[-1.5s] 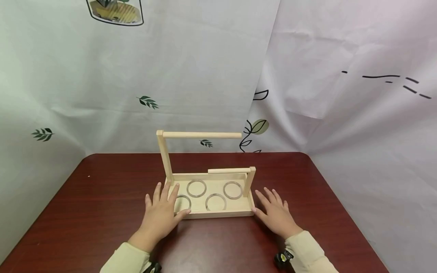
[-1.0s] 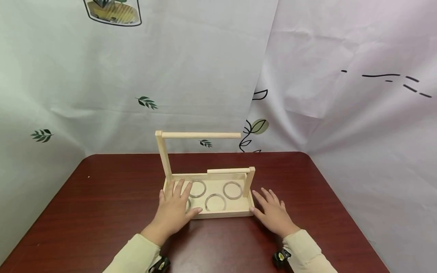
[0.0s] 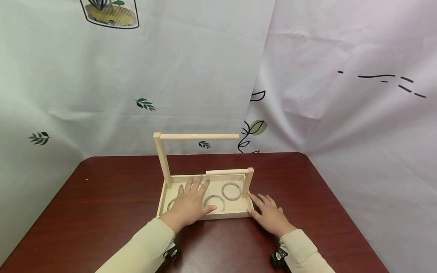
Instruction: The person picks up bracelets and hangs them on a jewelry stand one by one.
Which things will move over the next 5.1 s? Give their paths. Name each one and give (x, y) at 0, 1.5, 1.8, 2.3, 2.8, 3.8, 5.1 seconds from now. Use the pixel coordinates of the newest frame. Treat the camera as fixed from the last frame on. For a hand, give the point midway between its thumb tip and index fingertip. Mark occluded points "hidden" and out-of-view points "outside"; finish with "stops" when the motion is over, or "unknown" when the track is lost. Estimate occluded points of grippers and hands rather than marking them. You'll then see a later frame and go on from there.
left hand: (208, 194) (226, 191) (229, 191) (232, 193) (231, 193) (229, 197) (228, 190)

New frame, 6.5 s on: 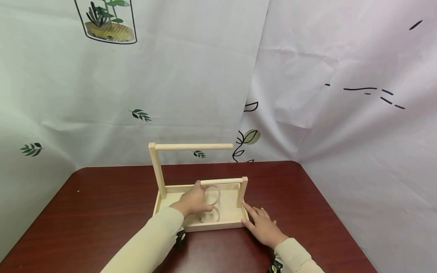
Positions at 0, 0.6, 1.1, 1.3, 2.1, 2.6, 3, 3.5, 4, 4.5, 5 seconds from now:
translucent pale bangle: (211, 195) (204, 195) (196, 193) (192, 192) (189, 190) (195, 186) (201, 185) (208, 186) (214, 184) (223, 184) (227, 184)
left hand: (207, 200) (199, 197) (192, 197) (189, 196) (185, 193) (192, 189) (198, 188) (206, 189) (212, 189) (220, 189) (225, 189)

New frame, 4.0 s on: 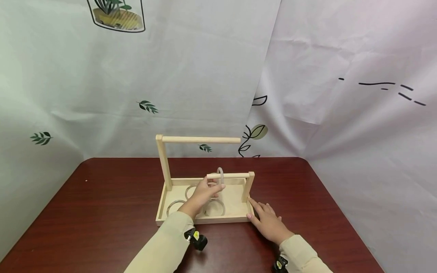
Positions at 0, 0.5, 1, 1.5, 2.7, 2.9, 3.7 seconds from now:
translucent pale bangle: (221, 179) (229, 179) (233, 179) (238, 180) (246, 181) stops
left hand: (218, 184) (226, 184) (231, 184) (237, 184) (245, 185) stops

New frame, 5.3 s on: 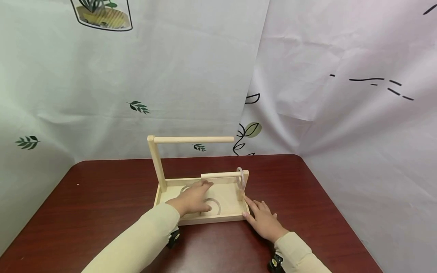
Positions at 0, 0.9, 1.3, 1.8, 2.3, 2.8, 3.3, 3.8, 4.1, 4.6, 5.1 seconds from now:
translucent pale bangle: (210, 208) (210, 208) (210, 208) (210, 208) (210, 208) (209, 207) (210, 205) (208, 201) (203, 201) (199, 198) (194, 194)
left hand: (208, 197) (205, 206) (206, 207) (205, 209) (205, 210) (204, 211) (203, 210) (202, 205) (197, 206) (192, 202) (187, 196)

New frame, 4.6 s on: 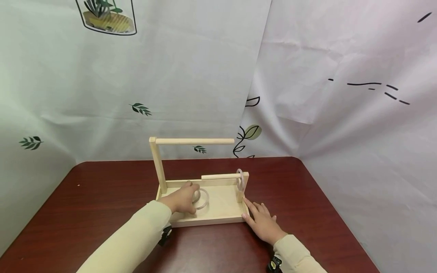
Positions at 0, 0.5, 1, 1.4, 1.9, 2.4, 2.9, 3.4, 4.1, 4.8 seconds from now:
translucent pale bangle: (199, 199) (194, 195) (190, 193) (188, 188) (189, 185) (187, 182) (188, 182) (194, 181) (200, 180) (206, 181)
left hand: (193, 203) (188, 197) (185, 195) (183, 193) (186, 191) (183, 187) (186, 186) (192, 185) (197, 183) (203, 185)

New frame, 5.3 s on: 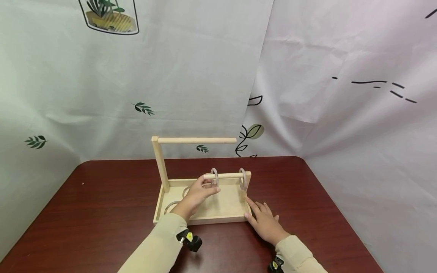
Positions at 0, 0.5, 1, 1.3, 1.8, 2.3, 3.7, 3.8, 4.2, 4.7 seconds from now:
left hand: (213, 185) (218, 187) (221, 187) (221, 187) (220, 187) (221, 187) (211, 190) (208, 190) (197, 193) (180, 196)

